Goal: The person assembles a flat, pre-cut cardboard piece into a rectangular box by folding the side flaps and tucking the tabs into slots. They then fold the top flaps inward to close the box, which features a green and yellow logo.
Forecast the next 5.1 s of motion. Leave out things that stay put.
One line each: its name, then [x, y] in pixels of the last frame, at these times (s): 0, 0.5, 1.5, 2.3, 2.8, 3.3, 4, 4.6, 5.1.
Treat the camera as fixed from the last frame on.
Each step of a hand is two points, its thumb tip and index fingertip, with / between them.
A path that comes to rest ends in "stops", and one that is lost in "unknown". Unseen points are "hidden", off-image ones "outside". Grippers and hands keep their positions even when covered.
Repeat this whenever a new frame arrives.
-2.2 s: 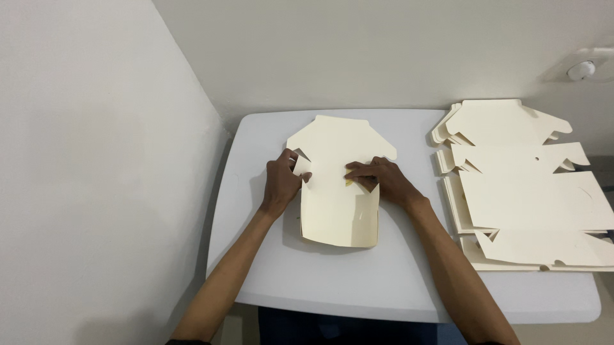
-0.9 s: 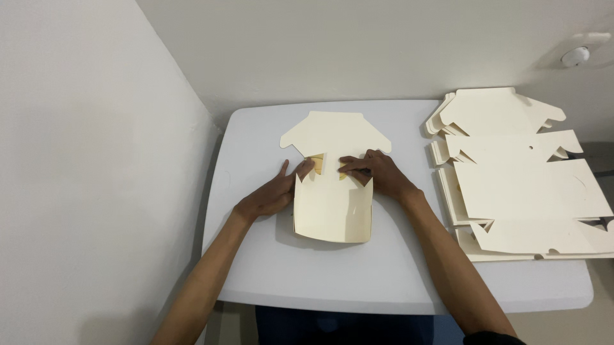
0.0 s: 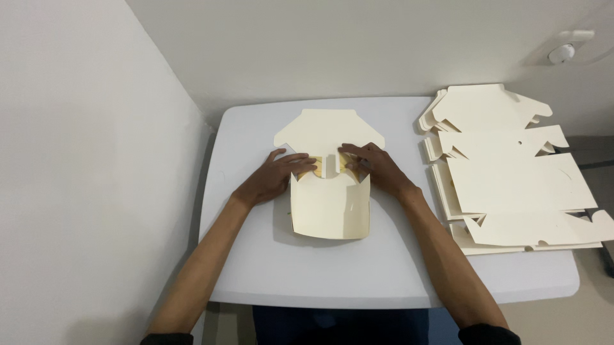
cream cardboard box with yellow and green print: [330, 178] [325, 178] [335, 168] [332, 168] [357, 165] [374, 161] [368, 159] stops
left hand: [288, 174]/[317, 167] [292, 158]/[309, 144] [287, 154]/[296, 147] [296, 184]/[293, 157] [315, 158]/[327, 121] [348, 203]/[343, 196] [346, 200]/[343, 193] stops
right hand: [350, 165]/[341, 149] [338, 172]/[346, 156] [386, 148]/[370, 142] [368, 181]/[362, 173] [380, 194]/[377, 189] [378, 196]/[380, 192] [375, 192]/[367, 185] [372, 194]/[364, 189] [369, 195]/[363, 186]

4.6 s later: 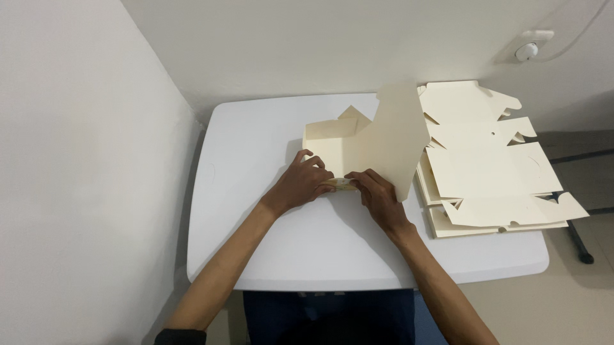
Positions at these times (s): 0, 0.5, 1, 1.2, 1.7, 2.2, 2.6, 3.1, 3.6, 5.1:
cream cardboard box with yellow and green print: [351, 151] [350, 150] [351, 151] [350, 151] [348, 150] [348, 151] [346, 151] [338, 146] [324, 135] [332, 131]
left hand: [332, 191]/[331, 181] [330, 190]/[327, 182] [332, 186]/[328, 181] [332, 186]/[327, 181] [333, 188]/[326, 183] [331, 188]/[327, 182] [333, 189]/[326, 183] [288, 178]/[313, 155] [335, 195]/[335, 165] [327, 164]/[328, 157]
right hand: [356, 182]/[349, 178] [354, 183]/[347, 174] [353, 183]/[348, 176] [352, 181]/[348, 175] [349, 181]/[347, 176] [343, 188]/[343, 189] [340, 183]/[345, 188] [361, 168]/[353, 167] [329, 186]/[332, 167] [342, 172]/[340, 164]

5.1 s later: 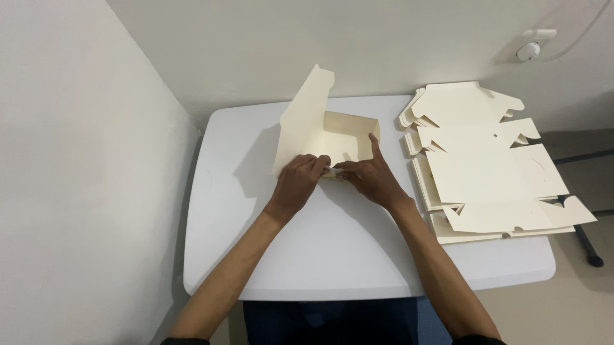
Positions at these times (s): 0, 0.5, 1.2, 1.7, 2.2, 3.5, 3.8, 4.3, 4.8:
left hand: [323, 170]/[324, 164] [323, 172]/[325, 157] [316, 172]/[321, 174] [310, 170]/[310, 176] [314, 171]/[326, 162] [315, 174]/[324, 161] [317, 175]/[325, 164] [317, 168]/[319, 174] [321, 170]/[323, 175]

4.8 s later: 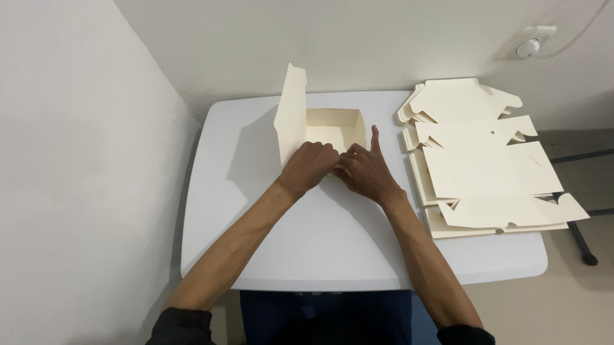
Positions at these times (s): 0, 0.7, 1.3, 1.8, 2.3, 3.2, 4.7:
cream cardboard box with yellow and green print: [318, 130] [317, 131] [318, 129] [331, 155] [325, 158] [327, 159] [328, 166]
left hand: [319, 164]/[320, 168] [321, 167]/[321, 167] [319, 164]/[317, 167] [289, 166]/[295, 168] [287, 157]/[300, 153] [293, 126]/[278, 111] [298, 139]/[286, 151]
right hand: [331, 171]/[333, 167] [333, 173]/[336, 168] [332, 174]/[334, 168] [361, 157]/[380, 150] [362, 151]/[381, 144] [366, 126]/[369, 120] [378, 136]/[358, 133]

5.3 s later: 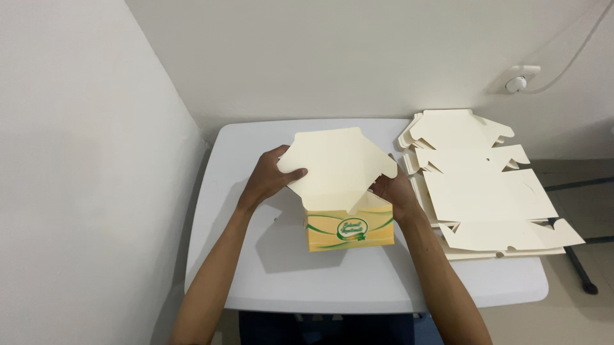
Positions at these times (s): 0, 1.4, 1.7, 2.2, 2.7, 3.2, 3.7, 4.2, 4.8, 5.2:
cream cardboard box with yellow and green print: [342, 195] [329, 185] [331, 186] [326, 187] [328, 174] [325, 165] [329, 173] [327, 173] [325, 178] [324, 178]
left hand: [295, 170]/[291, 153] [304, 158]/[296, 159] [305, 159]/[298, 159] [310, 161]/[293, 127] [303, 176]/[281, 157] [307, 152]/[290, 122] [320, 168]/[310, 116] [342, 230]/[347, 207] [345, 228]/[352, 198] [347, 227]/[353, 197]
right hand: [391, 158]/[369, 160] [375, 163]/[366, 168] [375, 157]/[362, 168] [364, 167]/[359, 165] [368, 192]/[382, 153] [345, 218]/[349, 211] [345, 214]/[341, 210] [354, 211]/[375, 179] [362, 204]/[371, 181] [361, 209]/[361, 188]

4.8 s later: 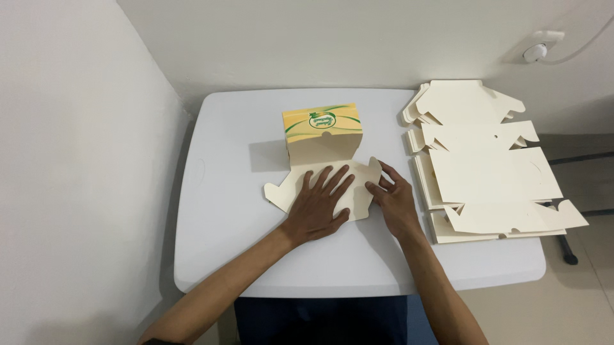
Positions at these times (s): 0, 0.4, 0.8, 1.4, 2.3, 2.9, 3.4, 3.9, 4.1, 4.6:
left hand: [346, 211]/[354, 178] [348, 211]/[354, 177] [345, 214]/[348, 181] [344, 219]/[330, 168] [285, 198]/[263, 181] [293, 202]/[274, 181] [315, 216]/[304, 182] [326, 220]/[309, 187] [325, 220]/[308, 187] [299, 214]/[310, 185]
right hand: [364, 186]/[375, 161] [362, 191]/[363, 167] [335, 194]/[342, 174] [330, 191]/[339, 176] [344, 195]/[320, 177] [302, 198]/[292, 181] [309, 205]/[304, 198] [333, 186]/[316, 165] [343, 195]/[338, 174] [339, 199]/[334, 186]

